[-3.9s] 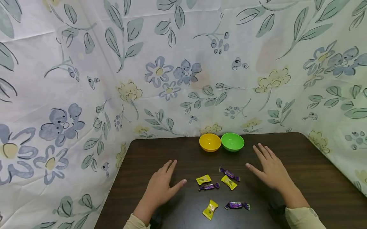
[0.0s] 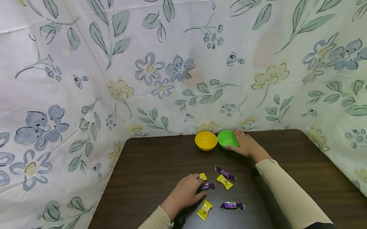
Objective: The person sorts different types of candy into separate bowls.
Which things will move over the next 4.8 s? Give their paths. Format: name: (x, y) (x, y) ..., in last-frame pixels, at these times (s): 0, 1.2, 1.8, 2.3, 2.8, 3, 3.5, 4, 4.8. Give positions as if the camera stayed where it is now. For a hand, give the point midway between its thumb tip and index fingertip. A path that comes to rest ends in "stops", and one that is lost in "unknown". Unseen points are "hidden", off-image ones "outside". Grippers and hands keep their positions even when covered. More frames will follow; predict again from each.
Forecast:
purple wrapped candy: (206, 186) (209, 189) (209, 185) (206, 177) (208, 171) (209, 169) (211, 159) (213, 148) (217, 139)
left hand: (205, 191) (207, 192) (207, 190) (205, 179) (206, 174) (207, 172) (211, 163) (213, 153) (218, 141)

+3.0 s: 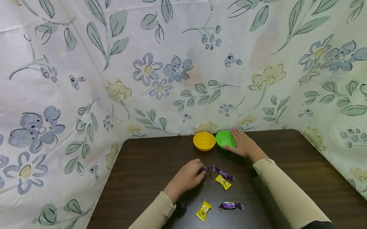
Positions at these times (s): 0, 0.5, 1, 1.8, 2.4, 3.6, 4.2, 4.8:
purple wrapped candy: (208, 169) (210, 160) (211, 149) (215, 139) (227, 144) stops
left hand: (206, 172) (209, 163) (211, 154) (216, 141) (222, 139) (209, 172) (214, 171) (221, 172)

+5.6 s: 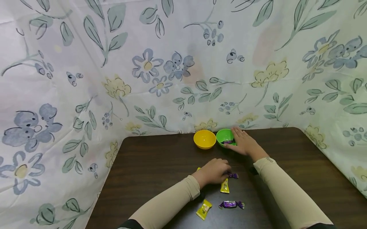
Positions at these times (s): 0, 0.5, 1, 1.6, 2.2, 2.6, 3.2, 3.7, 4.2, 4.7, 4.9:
purple wrapped candy: (230, 175) (233, 174) (228, 167) (218, 161) (214, 147) (211, 144) (214, 138) hidden hidden hidden hidden
left hand: (230, 175) (233, 175) (228, 170) (217, 163) (214, 151) (213, 146) (217, 140) (226, 134) (224, 140) (224, 154) (222, 159)

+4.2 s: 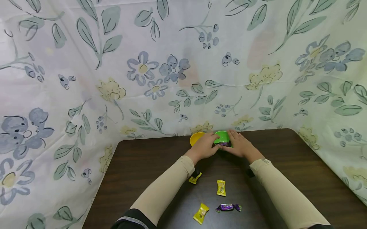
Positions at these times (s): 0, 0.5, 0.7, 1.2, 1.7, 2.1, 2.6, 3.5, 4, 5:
purple wrapped candy: (228, 207) (228, 207) (228, 207) (228, 207) (228, 207) (228, 207) (228, 207) (231, 209) (234, 209) (222, 187)
left hand: (220, 142) (220, 156) (218, 162) (219, 179) (221, 192) (224, 199) (226, 206) (228, 213) (231, 213) (222, 190)

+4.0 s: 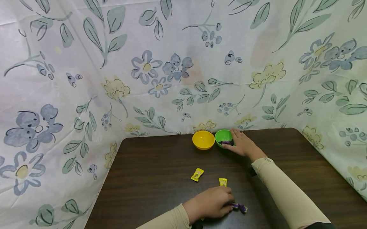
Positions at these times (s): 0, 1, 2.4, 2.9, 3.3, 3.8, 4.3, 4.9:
purple wrapped candy: (236, 206) (224, 185) (216, 174) (214, 171) (213, 169) (213, 162) (212, 154) (211, 145)
left hand: (232, 209) (223, 188) (215, 177) (214, 175) (213, 172) (213, 165) (212, 157) (212, 148)

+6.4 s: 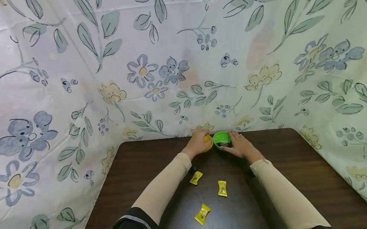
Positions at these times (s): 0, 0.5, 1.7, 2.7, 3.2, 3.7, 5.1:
yellow wrapped candy: (222, 188) (222, 188) (222, 188) (222, 188) (222, 188) (226, 194) (228, 197)
left hand: (212, 137) (195, 140) (181, 149) (189, 144) (195, 143) (199, 142) (201, 141)
right hand: (225, 139) (225, 140) (229, 146) (229, 188) (223, 192) (226, 197) (227, 201)

